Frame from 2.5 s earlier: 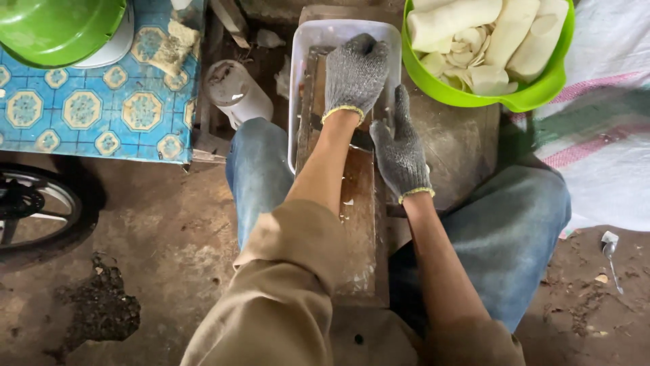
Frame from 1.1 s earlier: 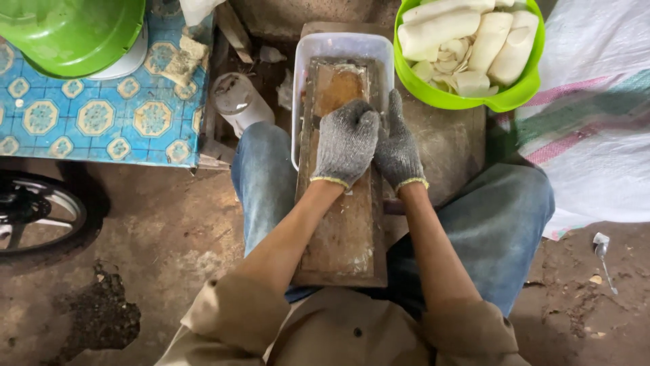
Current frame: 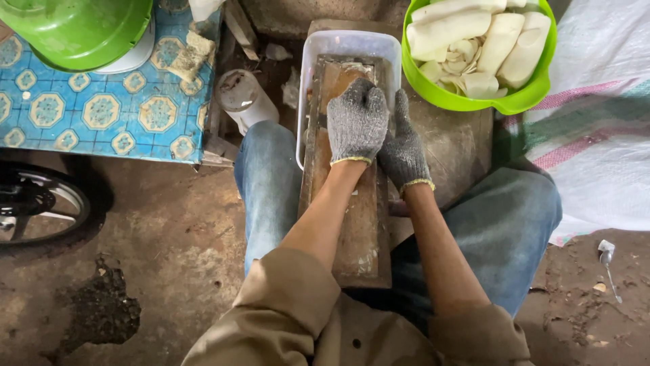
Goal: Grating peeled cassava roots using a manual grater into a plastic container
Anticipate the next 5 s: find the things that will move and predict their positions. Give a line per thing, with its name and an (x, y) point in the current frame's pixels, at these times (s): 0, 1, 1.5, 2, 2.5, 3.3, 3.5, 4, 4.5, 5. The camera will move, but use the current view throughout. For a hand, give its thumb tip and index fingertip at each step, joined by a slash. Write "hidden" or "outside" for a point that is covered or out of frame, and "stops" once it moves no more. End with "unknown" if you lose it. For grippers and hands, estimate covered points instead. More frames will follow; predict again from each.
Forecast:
left hand: (376, 94)/(378, 100) (376, 65)/(378, 66) (370, 42)/(371, 46) (370, 43)/(374, 47) (370, 52)/(373, 58) (372, 81)/(376, 84) (365, 100)/(370, 102) (366, 112)/(373, 116) (370, 98)/(369, 102) (391, 130)/(389, 113)
right hand: (377, 117)/(393, 93) (383, 126)/(405, 93) (382, 126)/(398, 95) (382, 127)/(403, 96) (382, 127)/(398, 96) (380, 126)/(399, 92) (380, 128)/(401, 95) (377, 127)/(406, 98) (390, 107)/(392, 92) (425, 72)/(383, 66)

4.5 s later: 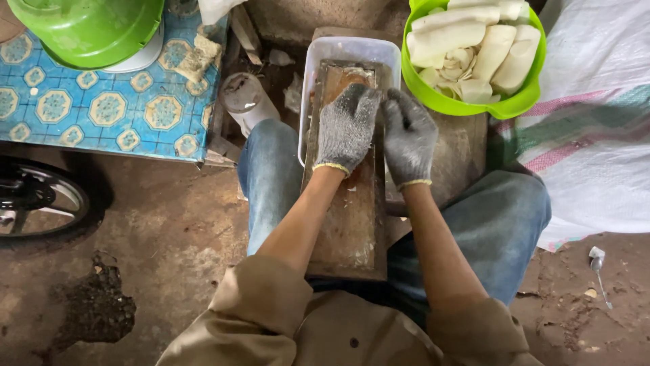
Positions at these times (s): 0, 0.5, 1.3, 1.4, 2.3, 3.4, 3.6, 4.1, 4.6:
left hand: (373, 94)/(372, 99) (392, 124)/(390, 111) (401, 117)/(393, 115) (396, 111)/(388, 111) (365, 100)/(376, 97) (364, 77)/(372, 78) (359, 68)/(367, 70) (368, 49)/(369, 52) (367, 47)/(356, 36)
right hand: (391, 104)/(392, 91) (423, 68)/(386, 64) (434, 75)/(395, 68) (434, 73)/(403, 70) (372, 124)/(399, 97) (376, 119)/(401, 94) (376, 120)/(400, 94) (380, 128)/(401, 98) (382, 129)/(402, 99)

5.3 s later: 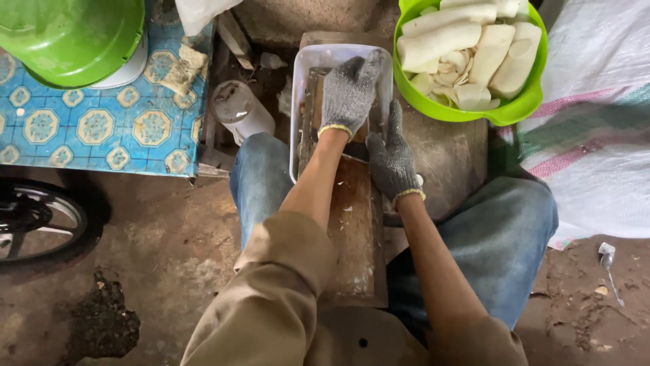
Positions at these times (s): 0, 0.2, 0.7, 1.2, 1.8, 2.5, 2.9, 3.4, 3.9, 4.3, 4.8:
left hand: (376, 61)/(373, 76) (375, 71)/(376, 86) (377, 89)/(377, 114) (376, 119)/(375, 144) (368, 130)/(379, 141) (369, 88)/(373, 97) (361, 76)/(365, 79) (362, 60)/(366, 64) (364, 61)/(359, 59) (369, 69)/(366, 73) (374, 90)/(370, 115)

